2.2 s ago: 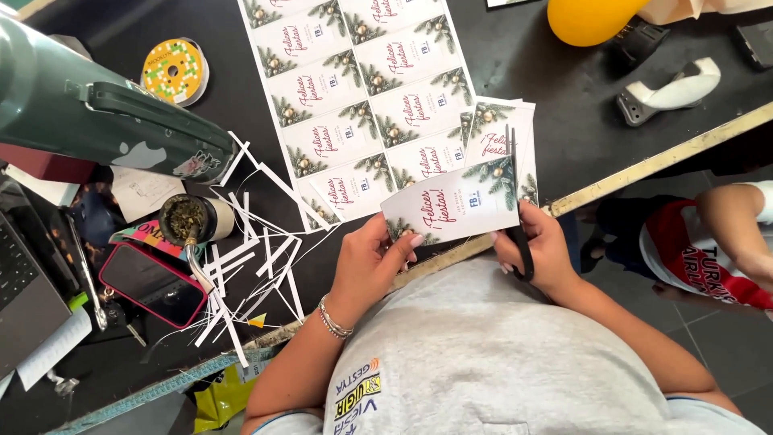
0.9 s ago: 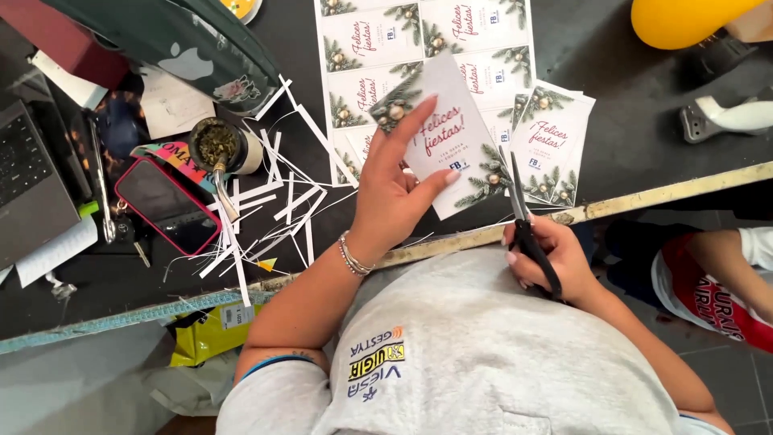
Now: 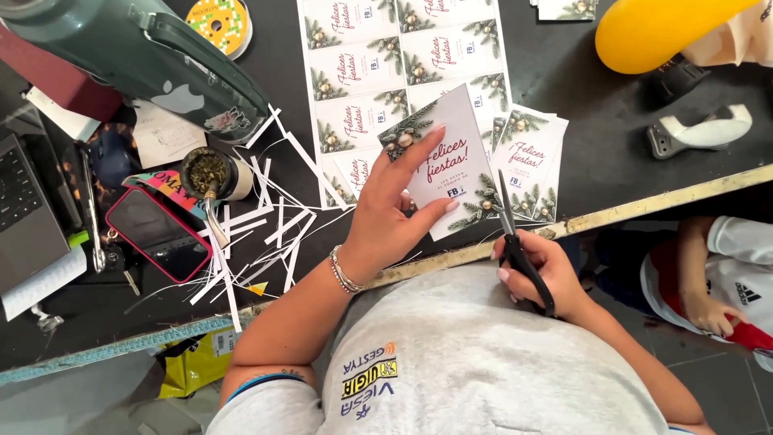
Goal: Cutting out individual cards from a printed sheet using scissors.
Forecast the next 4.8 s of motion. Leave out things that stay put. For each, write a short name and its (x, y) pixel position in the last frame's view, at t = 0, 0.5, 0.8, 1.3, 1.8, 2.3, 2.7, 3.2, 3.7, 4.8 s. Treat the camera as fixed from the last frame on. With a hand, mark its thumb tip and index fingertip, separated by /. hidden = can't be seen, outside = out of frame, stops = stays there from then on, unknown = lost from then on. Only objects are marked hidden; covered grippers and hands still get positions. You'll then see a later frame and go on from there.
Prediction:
black-handled scissors: (511, 239) (512, 242) (512, 242) (510, 242) (509, 242) (508, 242) (523, 242) (523, 242) (527, 243) (532, 247)
Felices fiestas greeting card: (443, 162) (445, 166) (445, 167) (443, 166) (445, 166) (446, 166) (473, 183) (475, 181) (480, 189) (487, 203)
left hand: (453, 203)/(437, 134) (456, 208)/(439, 137) (457, 211)/(438, 139) (455, 211)/(437, 139) (457, 210)/(438, 137) (457, 212)/(440, 134) (478, 228)/(470, 143) (478, 226)/(473, 146) (481, 233)/(476, 152) (488, 246)/(488, 167)

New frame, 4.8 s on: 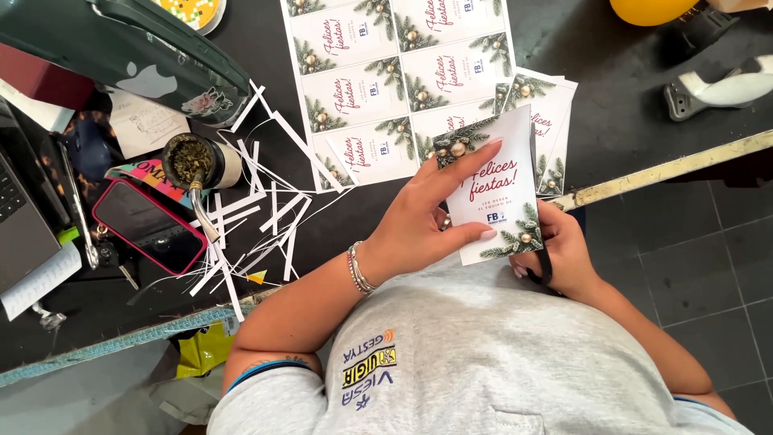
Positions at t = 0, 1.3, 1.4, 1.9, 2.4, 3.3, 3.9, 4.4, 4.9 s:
black-handled scissors: (539, 225) (530, 200) (527, 197) (507, 175) (546, 169) (550, 174) (604, 188) (544, 220) (568, 143)
Felices fiestas greeting card: (492, 186) (488, 186) (483, 181) (447, 156) outside outside outside stops
Felices fiestas greeting card: (548, 130) (548, 130) (548, 130) (548, 130) (548, 130) (548, 130) (548, 130) (491, 125) (496, 165)
left hand: (494, 229)/(491, 144) (490, 229)/(488, 143) (486, 224)/(483, 140) (457, 180)/(446, 113) outside outside (509, 131)/(525, 71) (472, 88)/(481, 46) (458, 128)/(502, 119)
right hand: (505, 246)/(512, 232) (486, 224)/(493, 191) (482, 221)/(489, 188) (491, 212)/(492, 193) (524, 198)/(529, 189) (529, 201)/(529, 187) (562, 220)/(575, 190) (509, 248)/(525, 215) (528, 184)/(559, 126)

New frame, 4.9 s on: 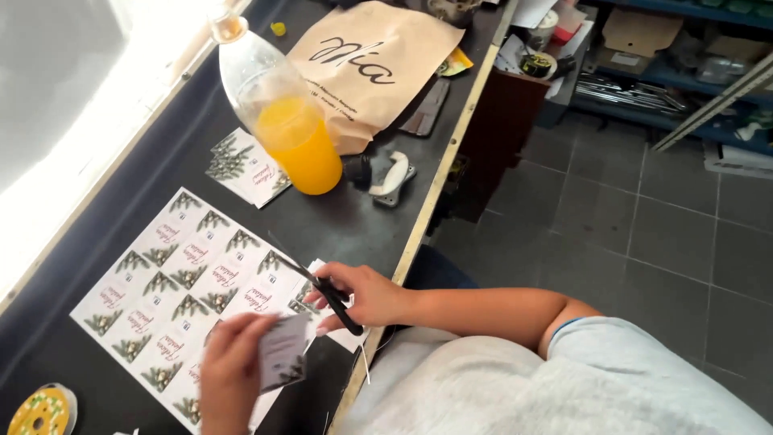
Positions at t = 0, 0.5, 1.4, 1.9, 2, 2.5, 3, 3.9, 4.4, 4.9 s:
black-handled scissors: (324, 290) (368, 239) (335, 350) (340, 346) (341, 345) (344, 343) (336, 346) (347, 337) (346, 333) (353, 330)
Felices fiestas greeting card: (278, 352) (304, 311) (297, 370) (314, 359) (312, 360) (299, 368) (292, 370) (284, 374) (292, 373) (291, 376)
left hand: (260, 342)/(274, 317) (347, 365)/(342, 350) (330, 334)/(347, 328) (344, 323)/(368, 323) (342, 324)/(366, 323) (321, 333)/(352, 330) (324, 332)/(348, 329) (318, 342)/(341, 337) (330, 353)/(349, 356) (326, 355)/(344, 357)
right hand: (322, 333)/(315, 284) (339, 278)/(354, 255) (347, 392)/(335, 370) (353, 387)/(332, 358) (353, 383)/(335, 360) (355, 377)/(336, 358) (341, 376)/(337, 368) (351, 370)/(354, 365) (345, 369)/(354, 361) (352, 364)/(364, 357)

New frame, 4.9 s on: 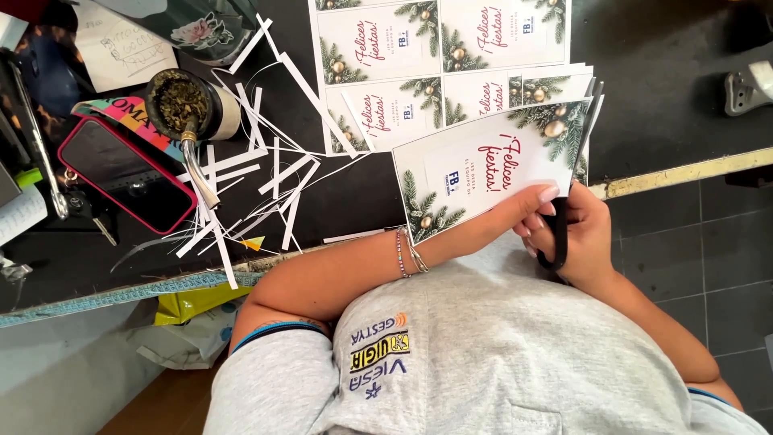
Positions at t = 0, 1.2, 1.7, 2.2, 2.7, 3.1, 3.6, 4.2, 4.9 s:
black-handled scissors: (568, 191) (527, 199) (528, 201) (529, 204) (531, 204) (532, 203) stops
Felices fiestas greeting card: (489, 167) (429, 145) (457, 105) (460, 108) (462, 107) (467, 106) stops
left hand: (552, 196)/(550, 211) (458, 206)/(467, 184) (446, 166)/(366, 80) (494, 189)/(494, 138) (496, 186)/(497, 137) (499, 186)/(501, 139) stops
right hand: (525, 213)/(543, 221) (507, 242)/(505, 221) (510, 241)/(509, 223) (505, 249)/(504, 223) (507, 249)/(504, 222) (506, 246)/(505, 222) (507, 247)/(505, 221) (509, 239)/(509, 219) (507, 233)/(510, 218)

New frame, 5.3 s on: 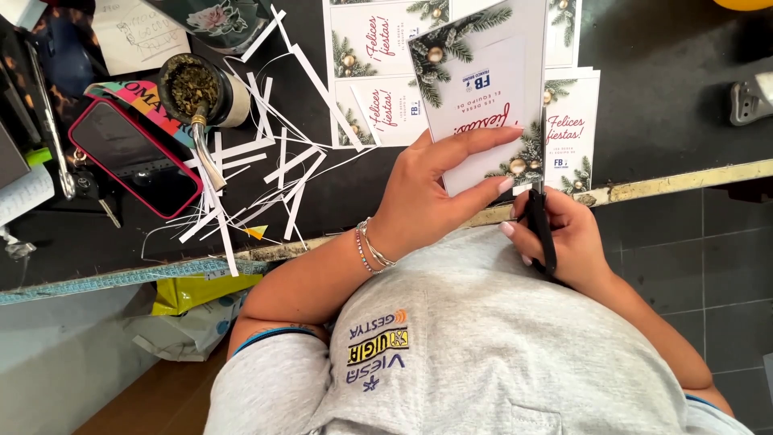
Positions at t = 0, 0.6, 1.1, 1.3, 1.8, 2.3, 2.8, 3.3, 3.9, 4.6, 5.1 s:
black-handled scissors: (537, 196) (562, 201) (560, 201) (559, 201) (578, 190) (581, 189) (582, 194) (593, 180) (591, 176) (617, 143) (631, 151)
Felices fiestas greeting card: (482, 93) (515, 119) (514, 116) (514, 117) (536, 145) (540, 148) (543, 149) (551, 170) (546, 168) (498, 183) (500, 159)
left hand: (508, 182)/(514, 128) (528, 202)/(541, 147) (527, 204)/(539, 150) (525, 204)/(538, 151) (534, 226)/(552, 175) (539, 230)/(557, 177) (541, 231)/(559, 179) (541, 244)/(563, 195) (539, 241)/(561, 189) (467, 228)/(501, 174) (505, 242)/(507, 216)
right hand: (506, 230)/(513, 216) (519, 223)/(527, 216) (519, 220)/(525, 214) (517, 220)/(524, 212) (523, 221)/(542, 210) (524, 222)/(543, 210) (525, 226)/(547, 211) (527, 220)/(553, 187) (523, 209)/(550, 179) (545, 173)/(578, 155) (551, 175)/(586, 158)

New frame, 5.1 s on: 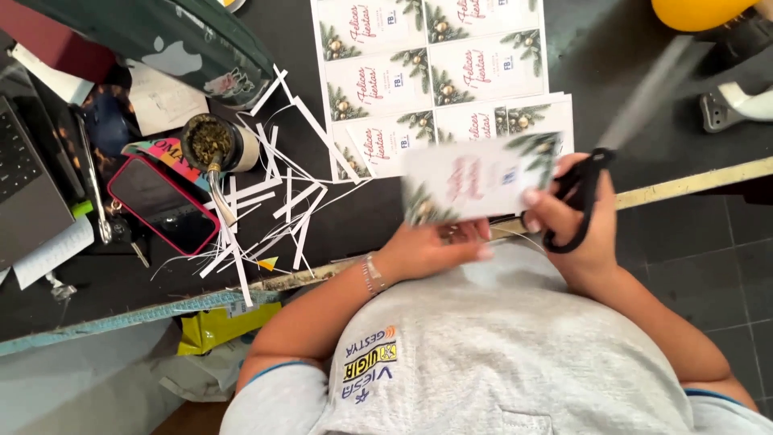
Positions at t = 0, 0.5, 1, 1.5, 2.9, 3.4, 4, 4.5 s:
black-handled scissors: (595, 163) (521, 207) (521, 205) (522, 203) (527, 199) (525, 198) (545, 202) (555, 200)
Felices fiestas greeting card: (478, 179) (439, 170) (446, 165) (452, 164) (458, 166) (458, 166) (481, 176) (489, 185)
left hand: (488, 255)/(491, 231) (482, 167)/(500, 174) (490, 167)/(505, 173) (500, 182)/(517, 181) (498, 181)/(506, 171) (506, 183)/(512, 175) (517, 175)/(518, 187) (542, 198)/(541, 219)
right hand: (526, 190)/(557, 172) (494, 253)/(497, 221) (492, 244)/(495, 222) (490, 240)/(494, 218) (498, 230)/(502, 225) (496, 228)/(502, 225) (505, 223)/(513, 220) (515, 219)/(523, 222)

